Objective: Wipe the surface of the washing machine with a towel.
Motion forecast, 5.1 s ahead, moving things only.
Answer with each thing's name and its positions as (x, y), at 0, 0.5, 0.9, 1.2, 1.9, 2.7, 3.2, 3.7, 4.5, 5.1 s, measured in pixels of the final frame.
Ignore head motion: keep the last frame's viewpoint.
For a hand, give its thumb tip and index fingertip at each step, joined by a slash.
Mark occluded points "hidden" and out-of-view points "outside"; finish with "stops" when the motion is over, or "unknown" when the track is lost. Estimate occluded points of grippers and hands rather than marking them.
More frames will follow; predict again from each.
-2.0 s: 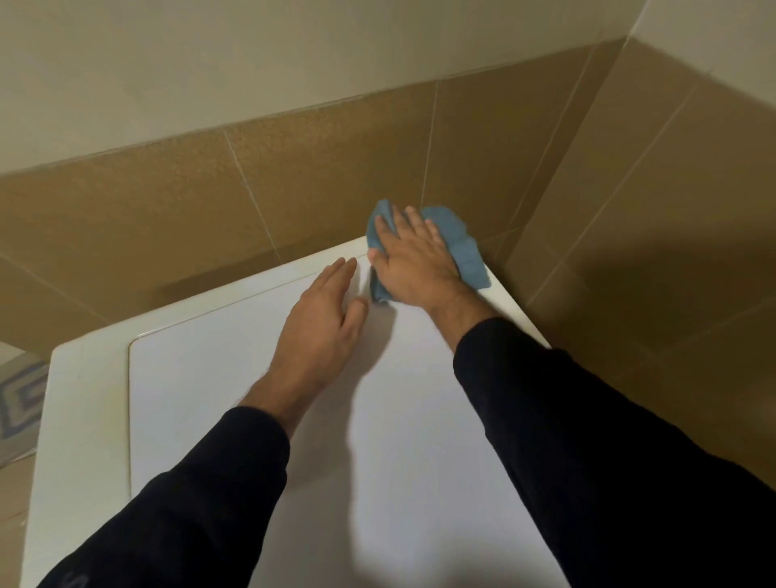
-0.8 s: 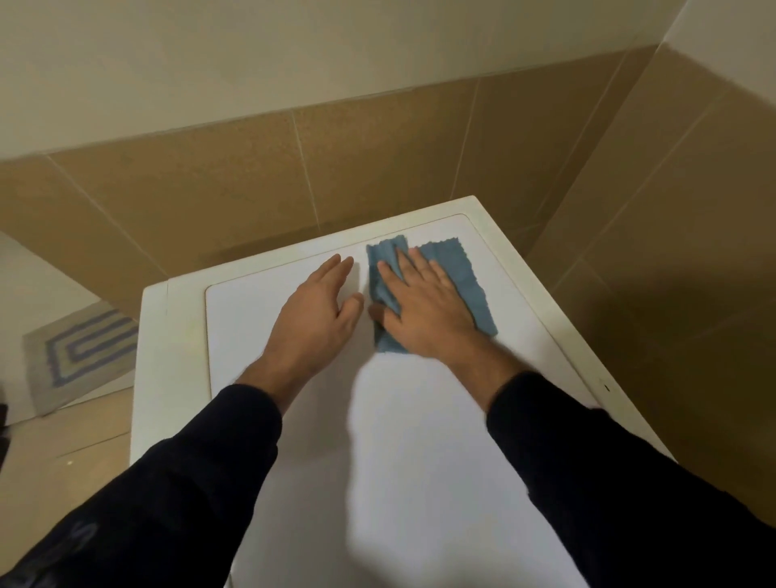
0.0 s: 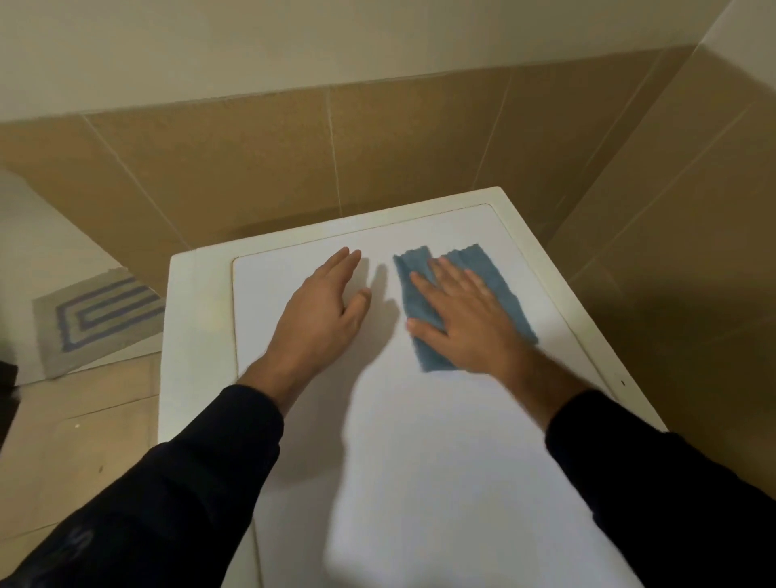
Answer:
blue towel: (461, 307) (394, 305) (383, 271) (395, 320) (377, 323) (300, 281) (296, 286) (307, 432) (380, 512) (315, 381)
left hand: (364, 286)/(356, 246) (337, 295)/(328, 253) (302, 291)/(291, 251) (290, 297)/(274, 256) (232, 324)/(225, 283) (226, 329)/(219, 296) (212, 331)/(217, 301) (192, 369)/(217, 357) (229, 396)/(225, 358) (218, 324)/(214, 292)
right hand: (409, 315)/(417, 263) (338, 315)/(347, 263) (317, 277)/(343, 231) (328, 338)/(347, 279) (317, 331)/(336, 280) (245, 286)/(253, 245) (239, 286)/(253, 247) (243, 459)/(252, 398) (308, 535)/(327, 452) (245, 388)/(266, 336)

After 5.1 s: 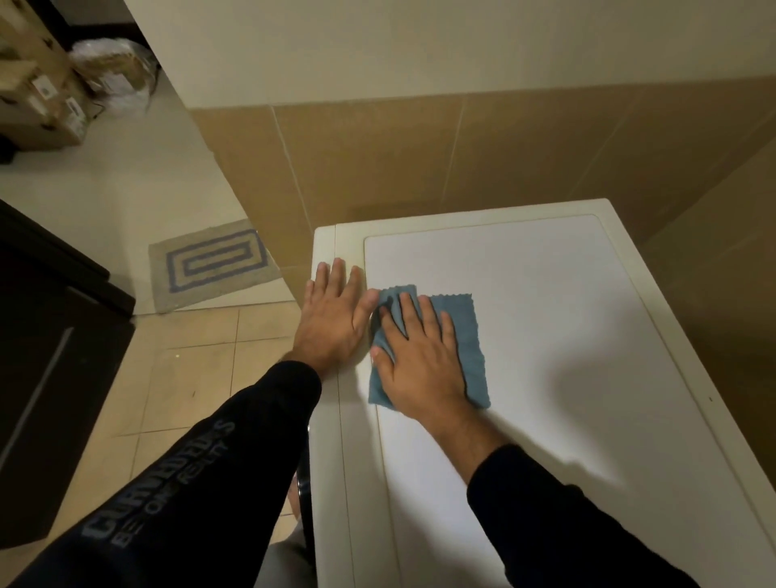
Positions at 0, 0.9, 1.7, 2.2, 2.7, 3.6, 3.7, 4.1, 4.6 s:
blue towel: (428, 349) (439, 235) (598, 243) (457, 321) (435, 490) outside outside outside outside
left hand: (370, 291)/(353, 264) (384, 256)/(355, 235) (384, 259)/(356, 237) (373, 289)/(362, 272) (409, 446)/(385, 419) (326, 546)/(345, 560) (329, 559)/outside outside outside
right hand: (375, 345)/(389, 306) (401, 219)/(401, 205) (576, 222)/(600, 208) (418, 317)/(429, 282) (382, 496)/(390, 445) outside outside outside outside

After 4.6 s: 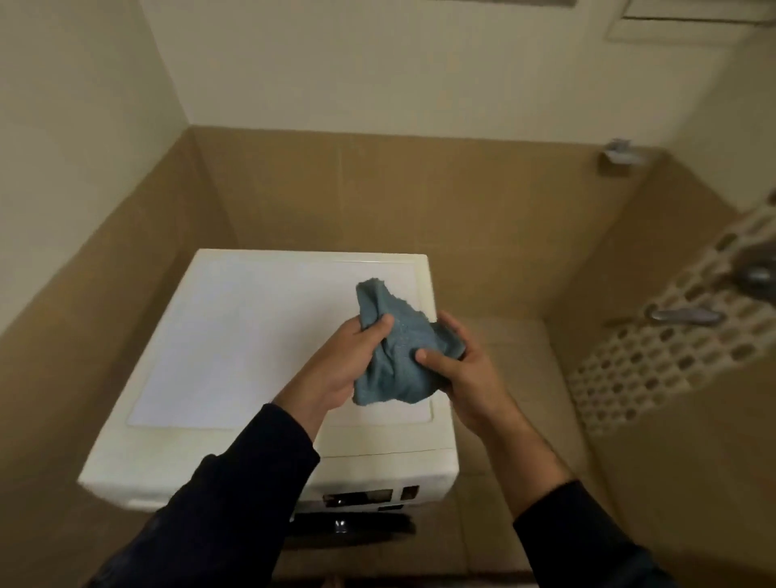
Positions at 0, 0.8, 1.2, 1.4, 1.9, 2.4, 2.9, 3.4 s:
blue towel: (400, 348) outside outside outside outside hidden hidden hidden
left hand: (394, 311)/(404, 319) (702, 555)/(729, 536) outside outside outside unknown
right hand: (416, 355)/(435, 314) outside outside outside unknown

